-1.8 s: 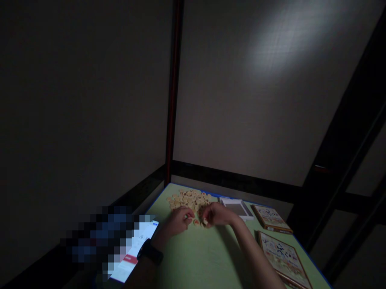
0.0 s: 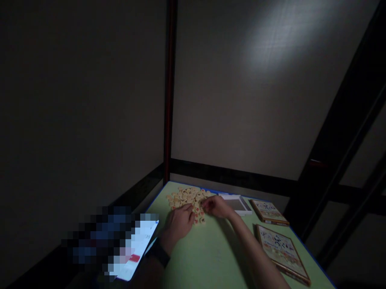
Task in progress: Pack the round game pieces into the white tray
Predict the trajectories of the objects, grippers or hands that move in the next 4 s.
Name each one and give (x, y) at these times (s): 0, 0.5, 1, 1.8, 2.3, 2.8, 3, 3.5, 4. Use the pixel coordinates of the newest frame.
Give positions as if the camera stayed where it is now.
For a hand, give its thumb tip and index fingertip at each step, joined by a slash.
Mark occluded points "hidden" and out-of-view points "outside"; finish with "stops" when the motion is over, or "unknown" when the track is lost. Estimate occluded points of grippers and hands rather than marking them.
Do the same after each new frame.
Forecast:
left hand: (193, 213)/(196, 208) (200, 223)/(202, 213) (199, 223)/(198, 212) (200, 223)/(198, 214) (191, 212)/(192, 208) (175, 208)/(178, 206) (176, 207)/(179, 207) (184, 210)/(189, 204) (183, 207)/(186, 204)
right hand: (212, 210)/(205, 209) (213, 209)/(208, 211) (207, 214)/(201, 209) (209, 213)/(207, 216) (213, 212)/(207, 213) (214, 218)/(210, 216) (213, 220)/(211, 216) (215, 213)/(209, 212) (218, 205)/(211, 204)

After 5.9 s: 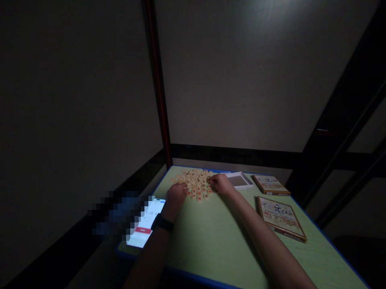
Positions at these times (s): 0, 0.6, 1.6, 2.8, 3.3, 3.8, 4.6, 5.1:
left hand: (186, 189)/(186, 187) (186, 190)/(187, 187) (186, 186)/(188, 189) (188, 191)/(191, 192) (185, 187)/(189, 188) (182, 188)/(185, 191) (179, 188)/(182, 189) (178, 190)/(182, 189)

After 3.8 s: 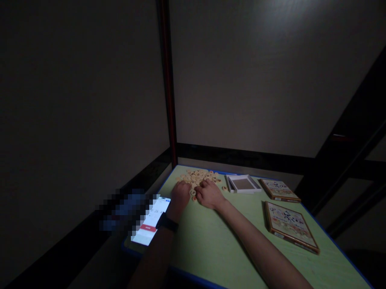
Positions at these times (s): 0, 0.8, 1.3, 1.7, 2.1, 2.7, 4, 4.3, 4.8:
pile of round wooden game pieces: (200, 178) (198, 180) (198, 183) stops
right hand: (197, 193)/(197, 192) (199, 187)/(196, 187) (205, 184)/(203, 187) (205, 186)/(202, 187) (204, 186)/(203, 189) (205, 187)/(201, 185) (203, 185)/(201, 188) (204, 183)/(203, 186) (199, 183)/(193, 182)

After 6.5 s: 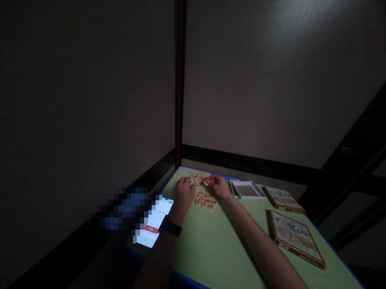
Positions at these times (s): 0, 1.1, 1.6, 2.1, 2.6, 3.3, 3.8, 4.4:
left hand: (191, 184)/(192, 181) (183, 193)/(189, 190) (185, 191)/(192, 189) (188, 192)/(194, 189) (187, 192)/(194, 189) (185, 191)/(190, 189) (186, 191)/(190, 193) (183, 190)/(188, 189)
right hand: (204, 181)/(205, 181) (203, 191)/(195, 189) (198, 189)/(194, 191) (205, 188)/(199, 190) (207, 180)/(202, 182) (209, 179)/(205, 179) (211, 179)/(207, 180) (210, 185)/(206, 184)

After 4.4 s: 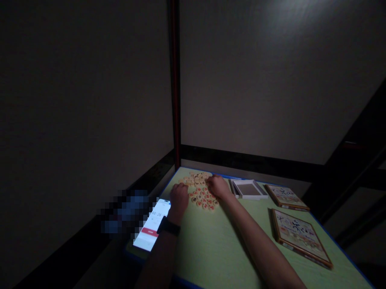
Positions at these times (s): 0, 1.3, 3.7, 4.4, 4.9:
right hand: (211, 185)/(206, 185) (208, 188)/(203, 192) unknown

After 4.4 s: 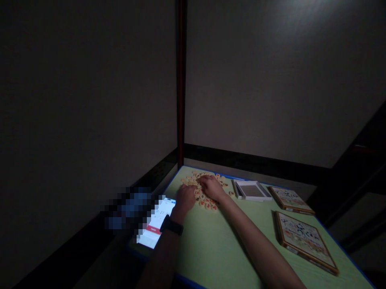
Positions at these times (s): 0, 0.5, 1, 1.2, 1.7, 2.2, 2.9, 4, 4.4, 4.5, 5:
left hand: (190, 193)/(197, 188) (188, 193)/(191, 189) (199, 182)/(198, 176) (198, 182)/(200, 177) (187, 184)/(190, 182) (186, 189)/(190, 188) (187, 191)/(193, 187) (182, 188)/(186, 187) (185, 191)/(188, 188) (186, 191)/(188, 187) (187, 188)/(187, 189)
right hand: (203, 184)/(196, 181) (201, 181)/(197, 183) (198, 175)/(197, 173) (198, 177)/(198, 175) (206, 177)/(205, 174) (208, 182)/(205, 182) (196, 190)/(192, 193) (206, 181)/(198, 179) (212, 175)/(204, 174) (213, 174)/(205, 173) (215, 174)/(207, 174)

